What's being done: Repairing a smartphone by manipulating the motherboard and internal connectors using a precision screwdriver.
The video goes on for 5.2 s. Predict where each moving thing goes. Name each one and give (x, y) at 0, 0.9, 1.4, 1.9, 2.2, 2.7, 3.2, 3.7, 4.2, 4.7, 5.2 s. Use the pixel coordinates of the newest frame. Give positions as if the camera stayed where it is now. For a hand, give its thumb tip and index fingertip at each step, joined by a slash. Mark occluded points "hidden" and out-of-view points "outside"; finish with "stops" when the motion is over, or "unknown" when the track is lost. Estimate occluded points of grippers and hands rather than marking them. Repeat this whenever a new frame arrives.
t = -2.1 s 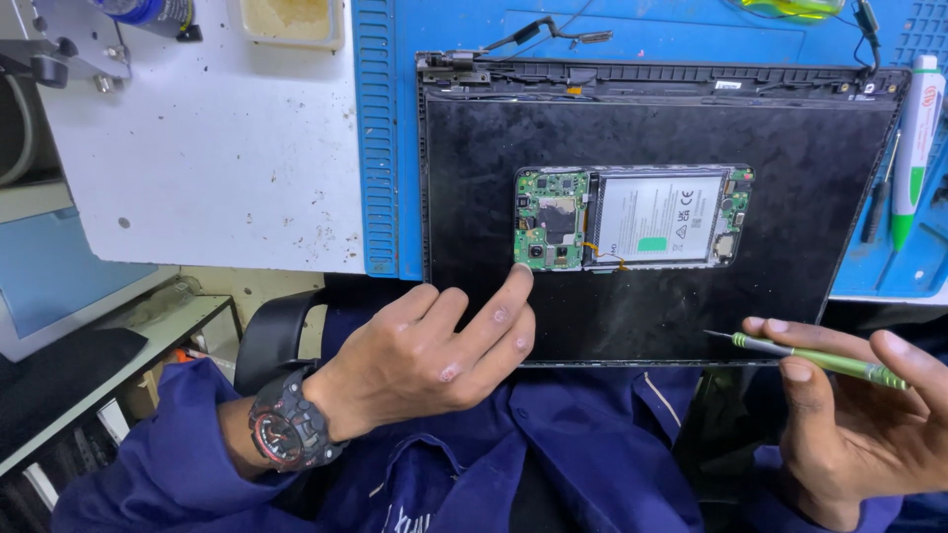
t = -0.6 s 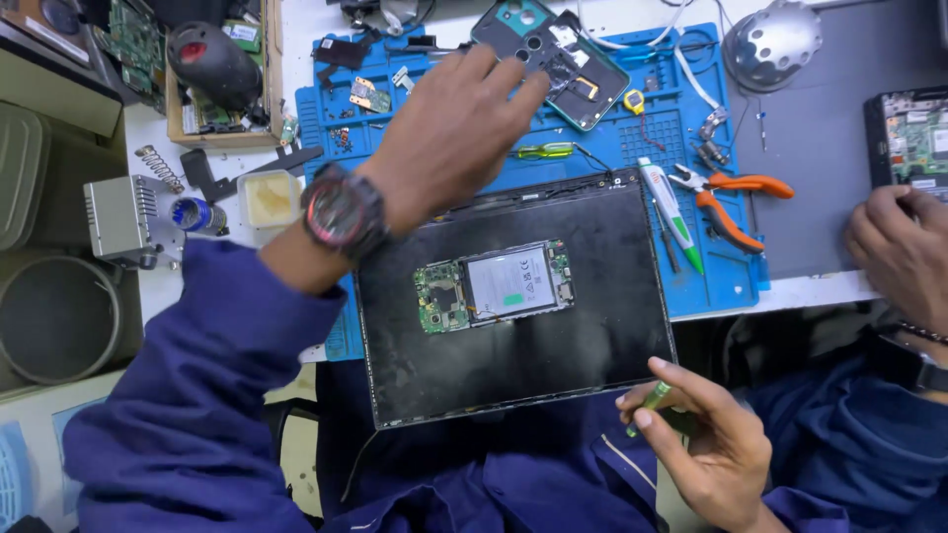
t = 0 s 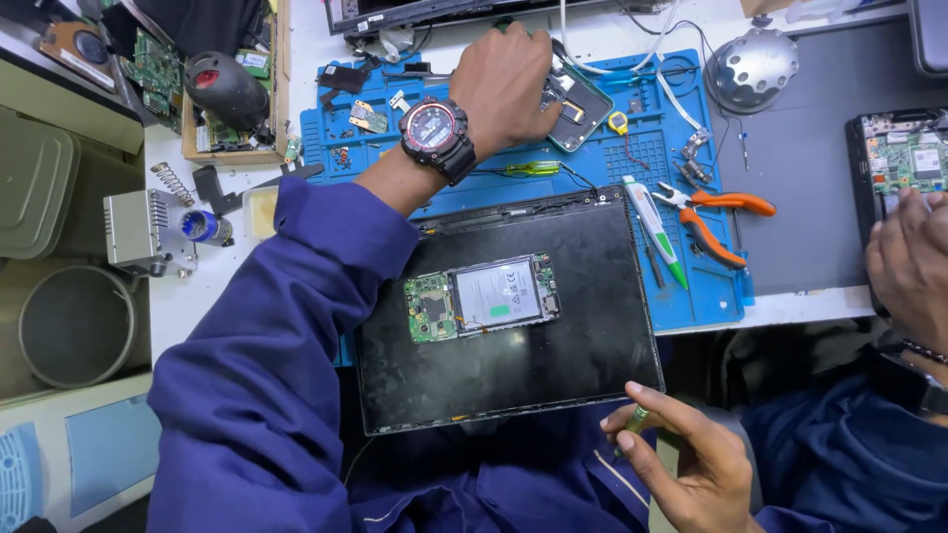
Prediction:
green precision screwdriver: (634, 425) (626, 425) (611, 424) (555, 433) (541, 404) (503, 440) (518, 427) (580, 322) (571, 329) (558, 340) (465, 365)
black motherboard cover with camera lenses: (557, 84) (554, 79) (468, 224) (428, 430) (452, 402) (451, 447) (464, 443) (409, 340) (433, 295) (427, 299) (416, 291)
left hand: (561, 106)/(528, 67) (557, 97)/(540, 47) (492, 272)/(473, 142) (464, 462)/(400, 363) (422, 480)/(378, 380) (424, 483)/(453, 473) (427, 462)/(461, 446) (418, 389)/(362, 284) (427, 343)/(385, 255) (431, 351)/(382, 260) (426, 338)/(377, 251)
right hand: (621, 435)/(633, 383) (614, 432)/(630, 379) (601, 432)/(615, 378) (529, 461)/(528, 418) (507, 420)/(520, 408) (466, 463)/(498, 468) (497, 464)/(495, 440) (557, 327)/(554, 299) (549, 338)/(544, 325) (535, 348)/(532, 336) (449, 340)/(451, 329)

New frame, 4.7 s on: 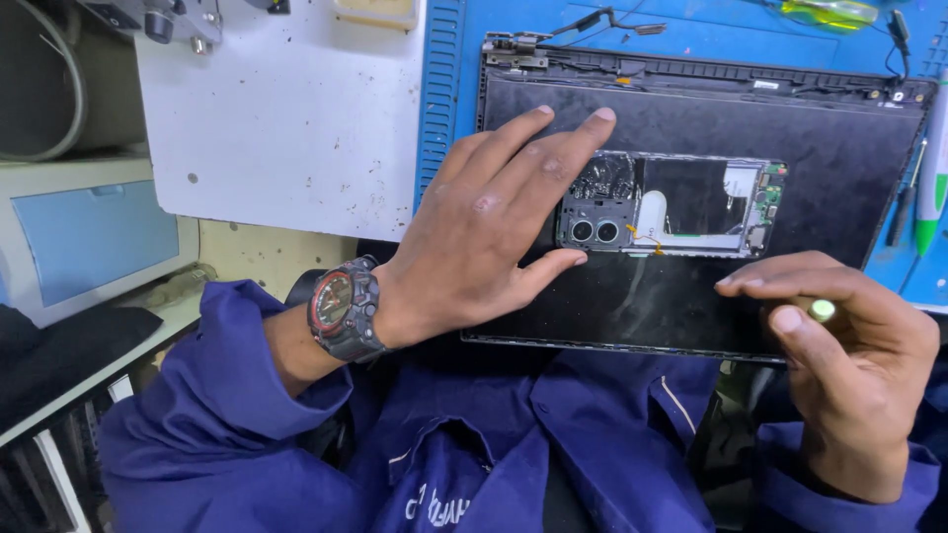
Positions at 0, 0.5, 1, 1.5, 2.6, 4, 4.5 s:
green precision screwdriver: (819, 311) (665, 310) (639, 275) (638, 279) (644, 283) (908, 334) (841, 345)
black motherboard cover with camera lenses: (634, 201) (632, 204) (641, 188) (652, 214) (661, 210) (657, 262) (660, 265)
left hand: (585, 265)/(600, 122) (579, 244)/(596, 102) (579, 164)/(589, 99) (577, 171)/(594, 106) (581, 156)/(595, 100) (606, 248)/(650, 203) (610, 246)/(651, 204)
right hand: (774, 311)/(757, 287) (631, 263)/(638, 248) (610, 234)/(618, 226) (617, 251)/(620, 228) (644, 259)/(621, 232) (848, 299)/(871, 263) (809, 300)/(810, 276)

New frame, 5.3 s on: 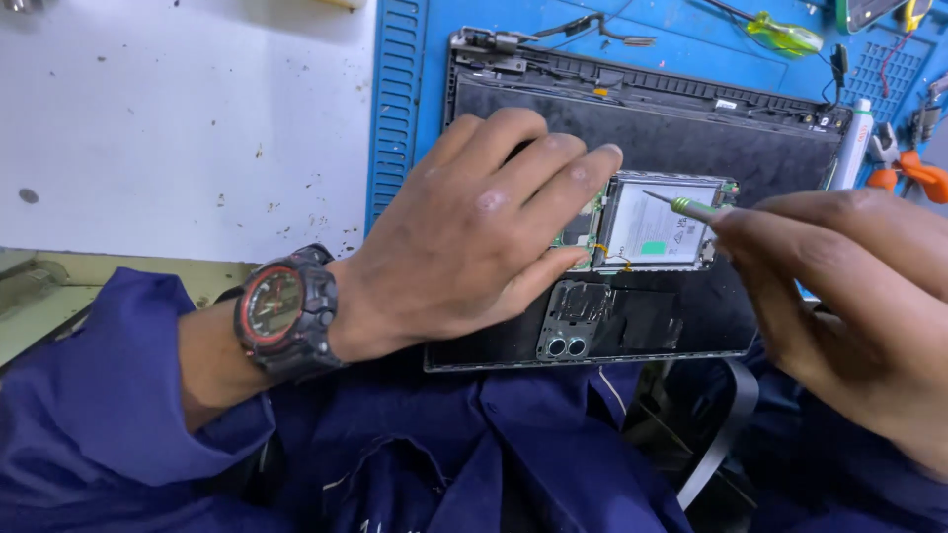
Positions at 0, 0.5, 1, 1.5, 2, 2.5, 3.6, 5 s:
green precision screwdriver: (708, 215) (652, 196) (648, 192) (651, 197) (636, 197) (666, 200) (684, 204) (755, 243)
left hand: (580, 264)/(607, 157) (539, 190)/(544, 197) (537, 189)/(537, 202) (536, 188)/(534, 204) (534, 192)/(533, 203) (532, 196)/(542, 198) (584, 138)/(583, 178) (580, 158)/(597, 191)
right hand: (734, 239)/(717, 218) (669, 208)/(654, 193) (668, 197)/(658, 193) (647, 212)/(657, 179) (684, 210)/(656, 213) (652, 207)/(702, 194) (640, 218)/(707, 197) (766, 267)/(773, 257)

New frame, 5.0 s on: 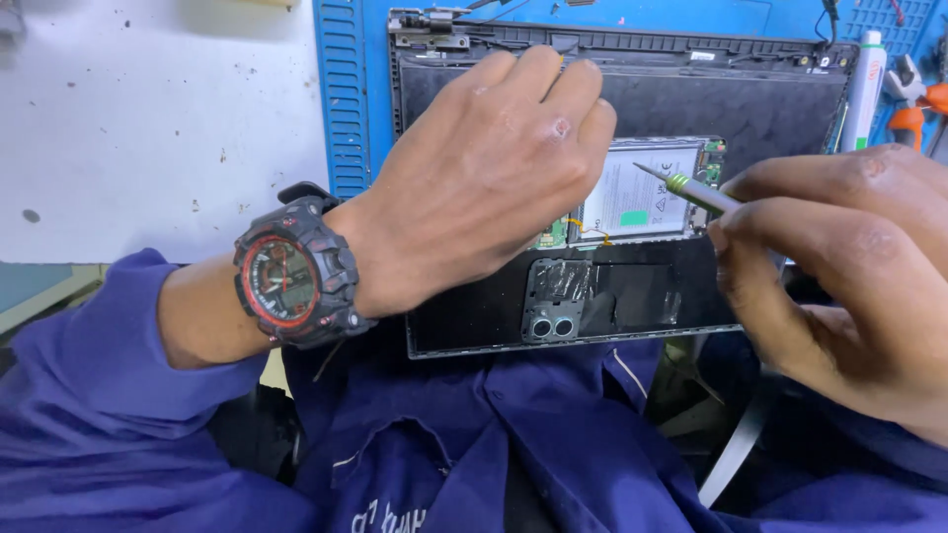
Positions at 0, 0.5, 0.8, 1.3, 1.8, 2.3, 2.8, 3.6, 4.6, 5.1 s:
green precision screwdriver: (714, 198) (812, 248) (862, 269) (804, 250) (646, 249) (542, 200) (518, 199) hidden (545, 194) (555, 194)
left hand: (537, 128)/(555, 161) (546, 155)/(575, 152) (564, 152)/(574, 146) (512, 139)/(541, 137) (440, 169)/(488, 184) (455, 194)/(513, 165) (451, 200)/(489, 193) (471, 202)/(481, 203) (476, 212)/(502, 142) (478, 212)/(500, 139)
right hand: (727, 224)/(733, 212) (826, 287)/(835, 271) (870, 314)/(886, 290) (818, 293)/(812, 285) (676, 275)/(655, 250) (567, 207)/(556, 208) (544, 198)/(524, 203) (526, 214)/(535, 195) (529, 200)/(580, 178) (521, 217)/(641, 224)

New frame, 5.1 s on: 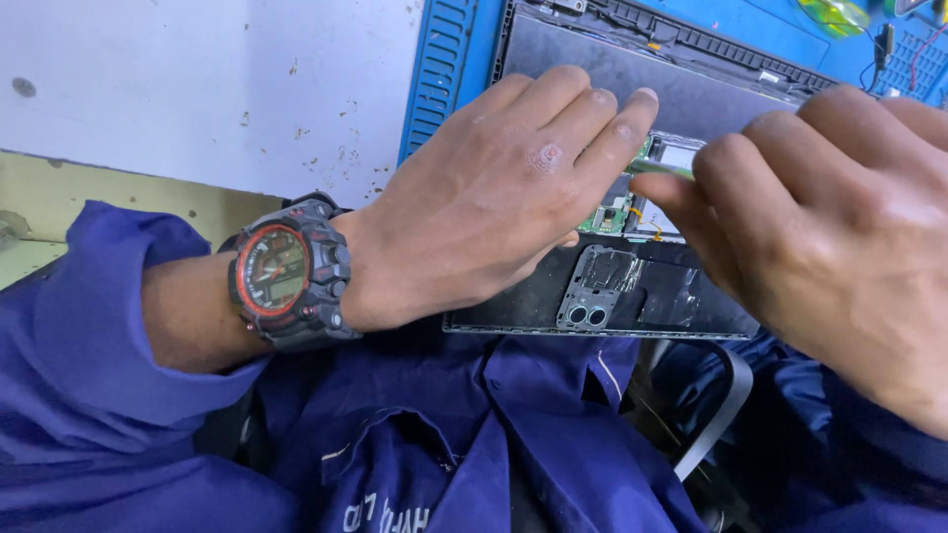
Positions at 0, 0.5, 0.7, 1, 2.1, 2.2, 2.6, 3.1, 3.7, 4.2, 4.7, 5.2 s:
green precision screwdriver: (671, 172) (675, 176) (676, 178) (663, 181) (697, 196) (715, 196) (733, 204) (728, 202) (699, 193) (693, 194) (715, 193) (688, 196)
left hand: (588, 179)/(643, 104) (583, 251)/(648, 97) (600, 154)/(648, 103) (603, 149)/(622, 137) (621, 137)/(600, 156) (588, 121)/(574, 141) (501, 124)/(525, 159) (603, 225)/(645, 125) (592, 216)/(668, 102) (594, 207)/(665, 106) (607, 162)/(666, 104) (593, 160)/(668, 103)
right hand: (629, 191)/(758, 213) (683, 188)/(661, 183) (634, 190)/(753, 208) (654, 198)/(687, 183) (711, 225)/(706, 207) (733, 220)/(722, 205) (755, 228)/(742, 219) (749, 223)/(738, 202) (714, 194)/(708, 196) (707, 196)/(705, 198) (684, 196)/(795, 230) (704, 218)/(700, 203)

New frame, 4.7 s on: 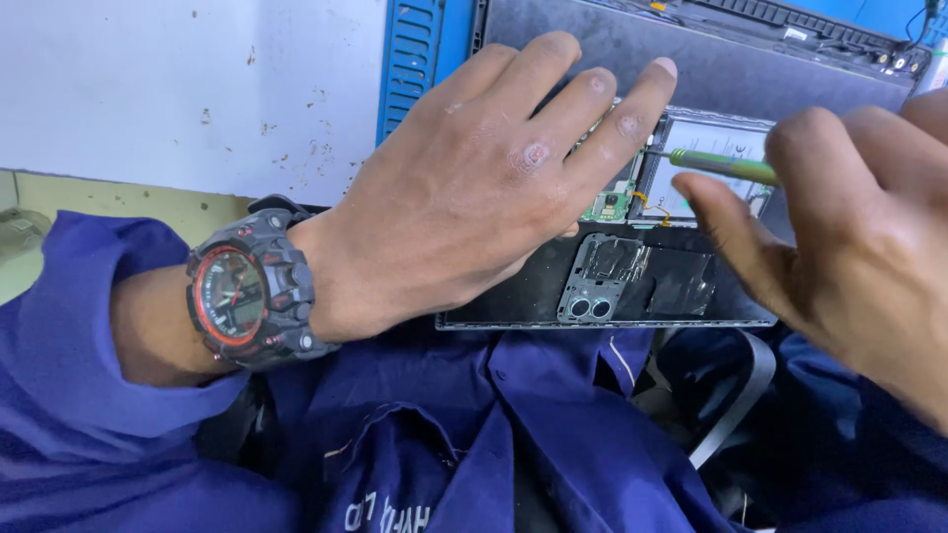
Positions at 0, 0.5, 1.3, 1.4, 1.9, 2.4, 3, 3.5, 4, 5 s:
green precision screwdriver: (726, 166) (692, 171) (732, 165) (713, 164) (717, 172) (716, 174) (714, 183) (716, 207) (704, 214) (676, 205)
left hand: (595, 136)/(660, 64) (579, 135)/(663, 62) (571, 152)/(598, 146) (571, 154)/(599, 147) (576, 151)/(597, 145) (590, 232)/(658, 92) (621, 118)/(616, 125) (537, 102)/(530, 154) (451, 105)/(485, 157) (545, 125)/(641, 67)
right hand: (689, 170)/(819, 205) (711, 196)/(706, 179) (698, 181)/(797, 167) (712, 168)/(823, 213) (709, 187)/(757, 173) (690, 186)/(777, 204) (731, 203)/(722, 189) (744, 235)/(725, 211) (728, 252)/(715, 225) (690, 222)/(693, 214)

